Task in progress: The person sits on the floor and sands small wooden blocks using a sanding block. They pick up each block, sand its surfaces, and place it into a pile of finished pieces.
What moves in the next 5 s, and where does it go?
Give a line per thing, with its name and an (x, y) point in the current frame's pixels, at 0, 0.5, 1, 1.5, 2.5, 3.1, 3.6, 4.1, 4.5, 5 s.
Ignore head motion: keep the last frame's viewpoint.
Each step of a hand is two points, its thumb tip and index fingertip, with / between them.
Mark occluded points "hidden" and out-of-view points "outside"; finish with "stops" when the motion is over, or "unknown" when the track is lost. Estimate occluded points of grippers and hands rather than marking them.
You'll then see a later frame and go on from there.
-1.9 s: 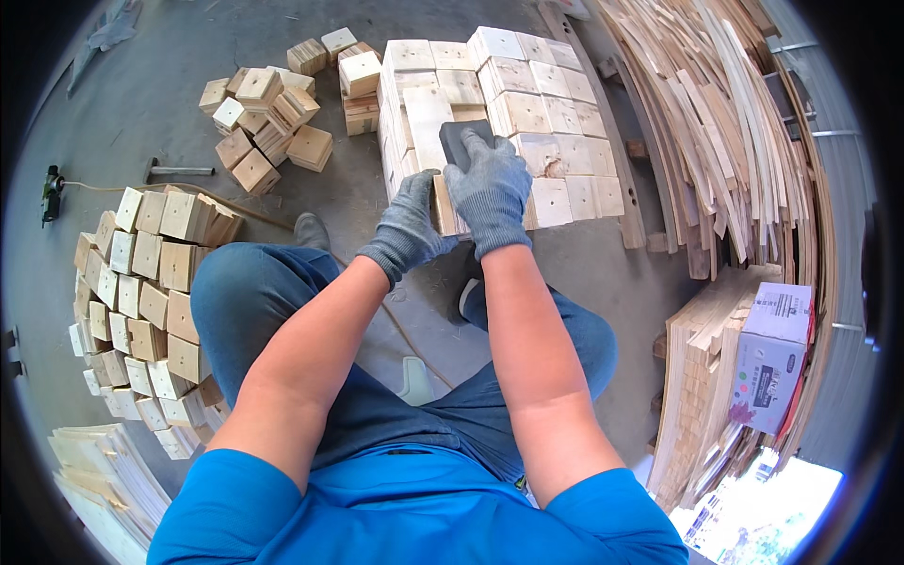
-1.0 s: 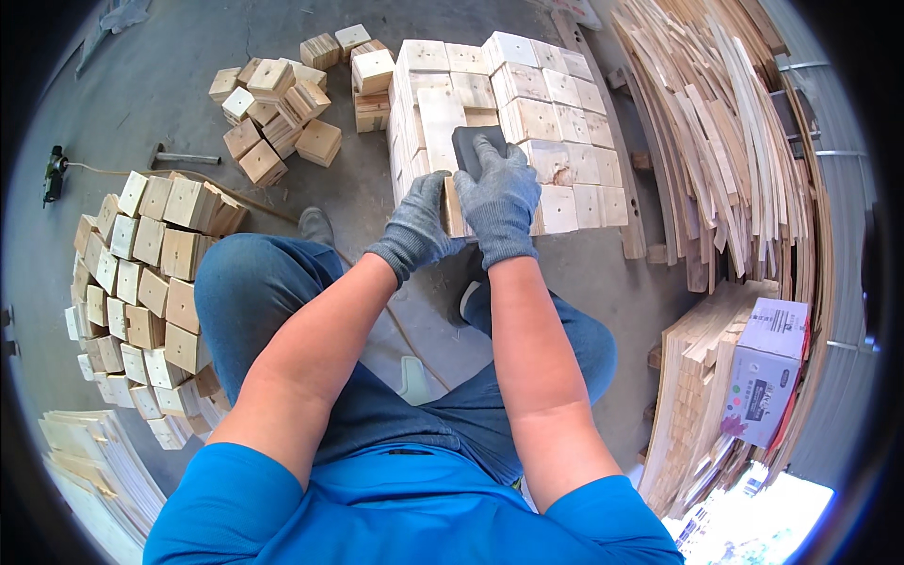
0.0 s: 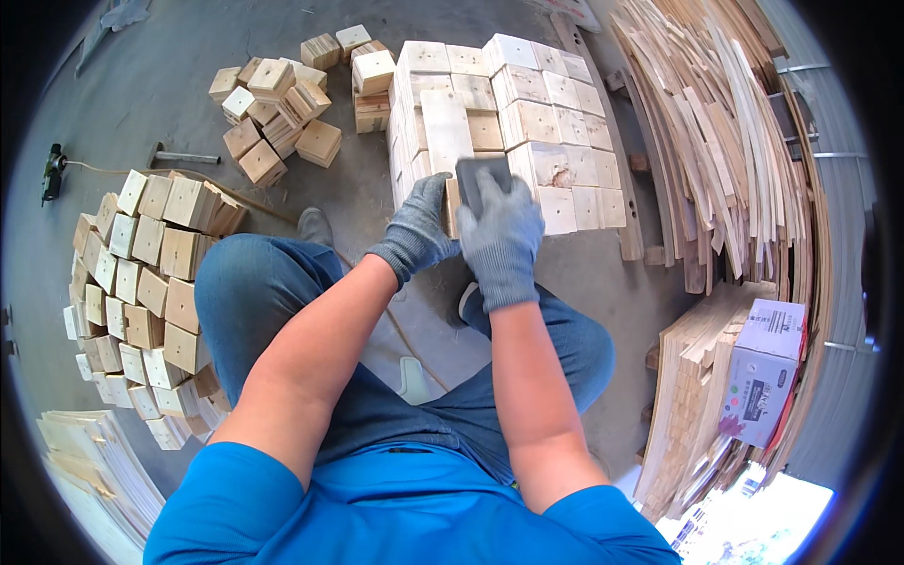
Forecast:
dark sanding block: (484, 184) (483, 196) (497, 228) (500, 161) (497, 227) (506, 260) (489, 277) (508, 262) (535, 218) (515, 258)
layered wooden block: (473, 206) (470, 204) (472, 206) (469, 206) (467, 201) (469, 202) (465, 202) (467, 201) (467, 187) (472, 187)
left hand: (468, 238)/(446, 177) (462, 235)/(444, 175) (465, 233)/(446, 175) (461, 237)/(446, 174) (463, 235)/(444, 172) (460, 234)/(445, 172) (462, 238)/(439, 175) (447, 241)/(432, 178) (464, 231)/(444, 183) (464, 228)/(434, 184)
right hand: (467, 212)/(488, 174) (465, 223)/(490, 183) (476, 255)/(504, 218) (486, 181)/(509, 148) (472, 258)/(502, 220) (479, 288)/(508, 252) (463, 304)/(496, 269) (477, 282)/(519, 255) (498, 241)/(549, 211) (486, 286)/(526, 252)

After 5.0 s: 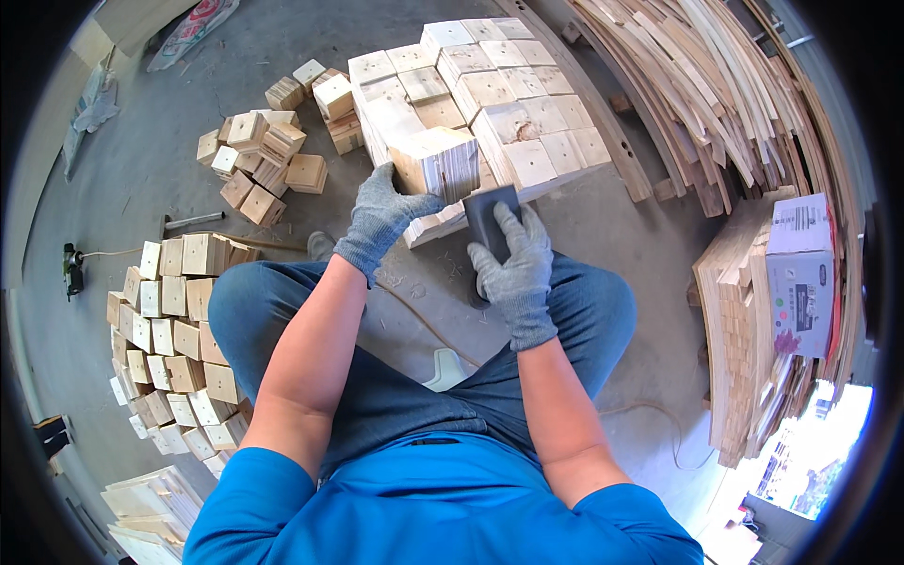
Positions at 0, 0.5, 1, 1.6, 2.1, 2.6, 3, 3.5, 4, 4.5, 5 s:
dark sanding block: (493, 216) (484, 214) (484, 189) (493, 169) (502, 228) (505, 217) (485, 203) (496, 175) (497, 172) (501, 207) (497, 205)
layered wooden block: (436, 165) (446, 196) (441, 189) (431, 183) (420, 162) (416, 164) (425, 164) (424, 164) (422, 162) (404, 144) (409, 153)
left hand: (438, 203)/(405, 174) (442, 228)/(412, 197) (443, 217)/(421, 198) (426, 209)/(417, 187) (412, 191)/(405, 171) (408, 191)/(404, 173) (400, 186)/(416, 185) (395, 174)/(415, 184) (393, 167)/(416, 183) (370, 154)/(403, 161) (407, 181)/(394, 161)
right hand: (475, 251)/(501, 207) (467, 252)/(490, 208) (466, 229)/(491, 182) (475, 208)/(506, 162) (487, 259)/(515, 220) (488, 239)/(520, 210) (464, 238)/(502, 196) (474, 217)/(510, 168) (474, 212)/(507, 167) (483, 231)/(514, 196) (480, 226)/(512, 197)

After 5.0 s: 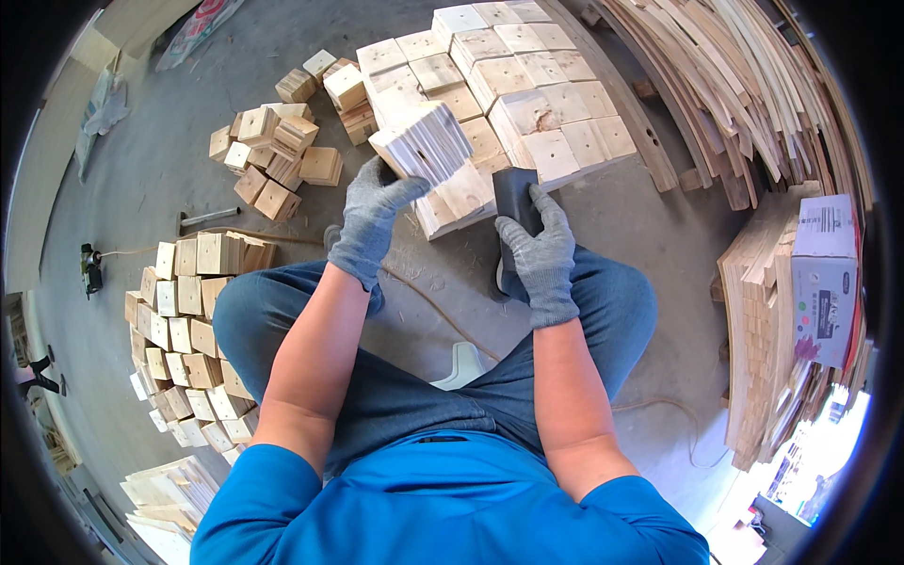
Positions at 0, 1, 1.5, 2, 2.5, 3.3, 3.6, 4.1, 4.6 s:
dark sanding block: (517, 201) (536, 203) (533, 205) (527, 212) (472, 184) (500, 159) (497, 122) (502, 139) (505, 198)
layered wooden block: (422, 147) (452, 165) (442, 164) (454, 162) (457, 169) stops
left hand: (419, 177)/(406, 154) (411, 192)/(438, 160) (431, 215)/(381, 146) (452, 202)/(422, 149) (460, 208)/(426, 150) (459, 206)/(434, 152) stops
right hand: (499, 223)/(533, 191) (519, 214)/(552, 189) (517, 215)/(551, 189) (510, 223)/(543, 193) (469, 218)/(485, 171) (487, 183)/(505, 142) (481, 145)/(501, 109) (487, 162)/(506, 126) (489, 225)/(509, 184)

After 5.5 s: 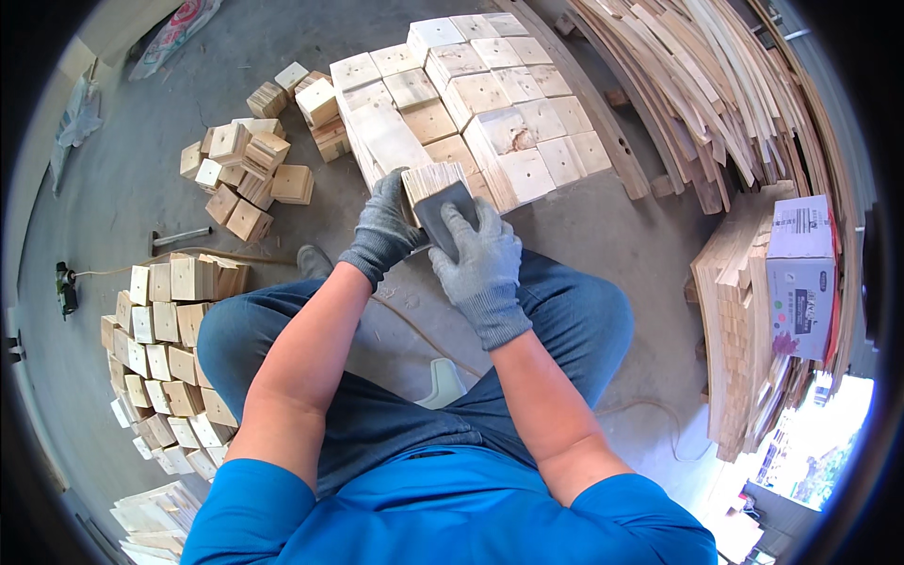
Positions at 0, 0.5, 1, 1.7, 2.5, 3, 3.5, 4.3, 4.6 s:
dark sanding block: (448, 215) (418, 163) (472, 282) (465, 274) (432, 271) (438, 265) (459, 248) (476, 252) (477, 251)
layered wooden block: (434, 191) (420, 191) (432, 194) (195, 169) (178, 501) (269, 526) (277, 503) (261, 493) (260, 491)
left hand: (441, 230)/(407, 171) (436, 224)/(408, 173) (425, 223)/(400, 170) (228, 192)/(180, 144) (186, 495)/(180, 493) (271, 512)/(277, 517) (280, 488)/(291, 495) (266, 485)/(267, 482) (267, 482)/(263, 485)
right hand: (438, 254)/(451, 206) (409, 199)/(419, 157) (460, 318)/(475, 276) (460, 305)/(473, 256) (429, 296)/(431, 249) (434, 287)/(438, 244) (455, 266)/(457, 228) (472, 267)/(476, 234) (474, 266)/(477, 234)

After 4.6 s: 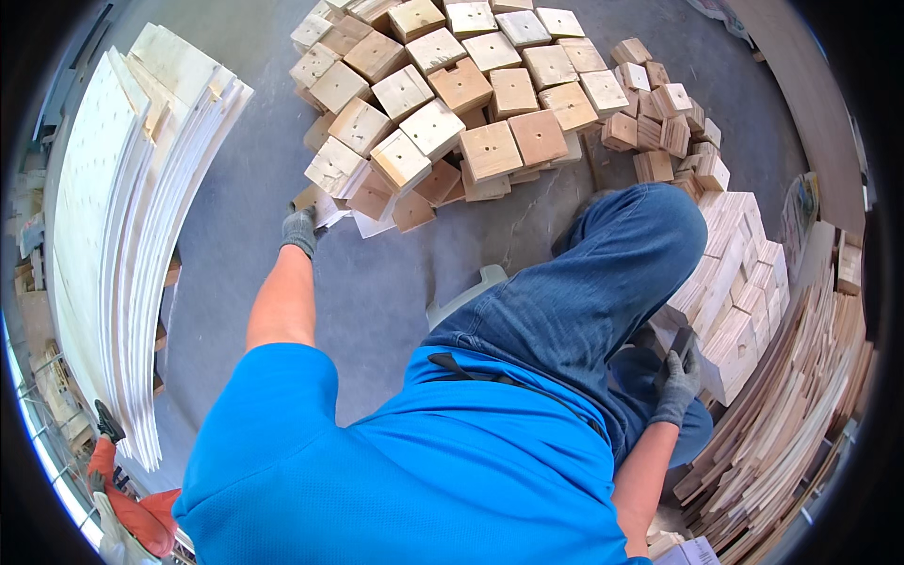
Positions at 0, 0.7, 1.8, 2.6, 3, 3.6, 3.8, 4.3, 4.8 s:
dark sanding block: (679, 349) (679, 350) (683, 353) (740, 316) (733, 290) (735, 321) (734, 321) (732, 327) (726, 325)
left hand: (312, 206)/(298, 200) (312, 212)/(293, 204) (317, 251)/(308, 232) (420, 260)/(399, 255) (403, 288)/(397, 262) (404, 281)/(412, 262) (400, 288)/(410, 272) (420, 291)/(400, 285) (415, 285)/(407, 277)
right hand: (673, 352)/(686, 343) (669, 353)/(685, 347) (679, 352)/(694, 345) (736, 317)/(749, 305) (729, 294)/(741, 281) (733, 320)/(743, 308) (730, 323)/(740, 310) (728, 330)/(739, 315) (723, 328)/(735, 318)

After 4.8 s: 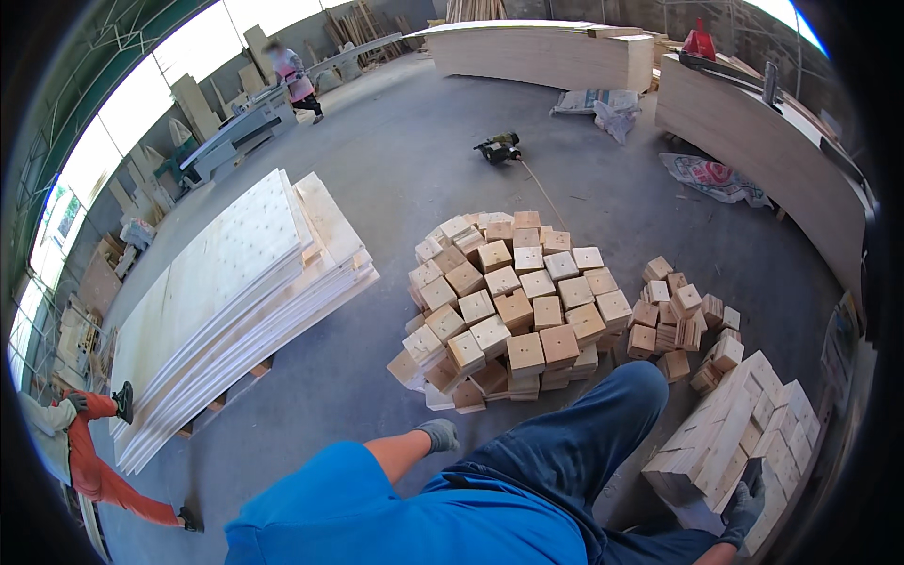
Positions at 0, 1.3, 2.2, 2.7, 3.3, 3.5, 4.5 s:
dark sanding block: (746, 483) (756, 513) (751, 534) (738, 558) (741, 550) (748, 539) (742, 541)
layered wooden block: (691, 331) (691, 331) (691, 331) (691, 335) (696, 322) (717, 332) (718, 441)
left hand: (455, 447)/(452, 442) (475, 432)/(470, 426) (662, 349)/(676, 308) (682, 349)/(700, 318) (700, 327)/(696, 295) (721, 321)/(712, 305) (720, 430)/(711, 434)
right hand: (742, 487)/(757, 473) (766, 509)/(760, 507) (757, 541)/(754, 529) outside/(741, 557) (745, 557)/(745, 550) (752, 538)/(755, 534) (749, 533)/(751, 538)

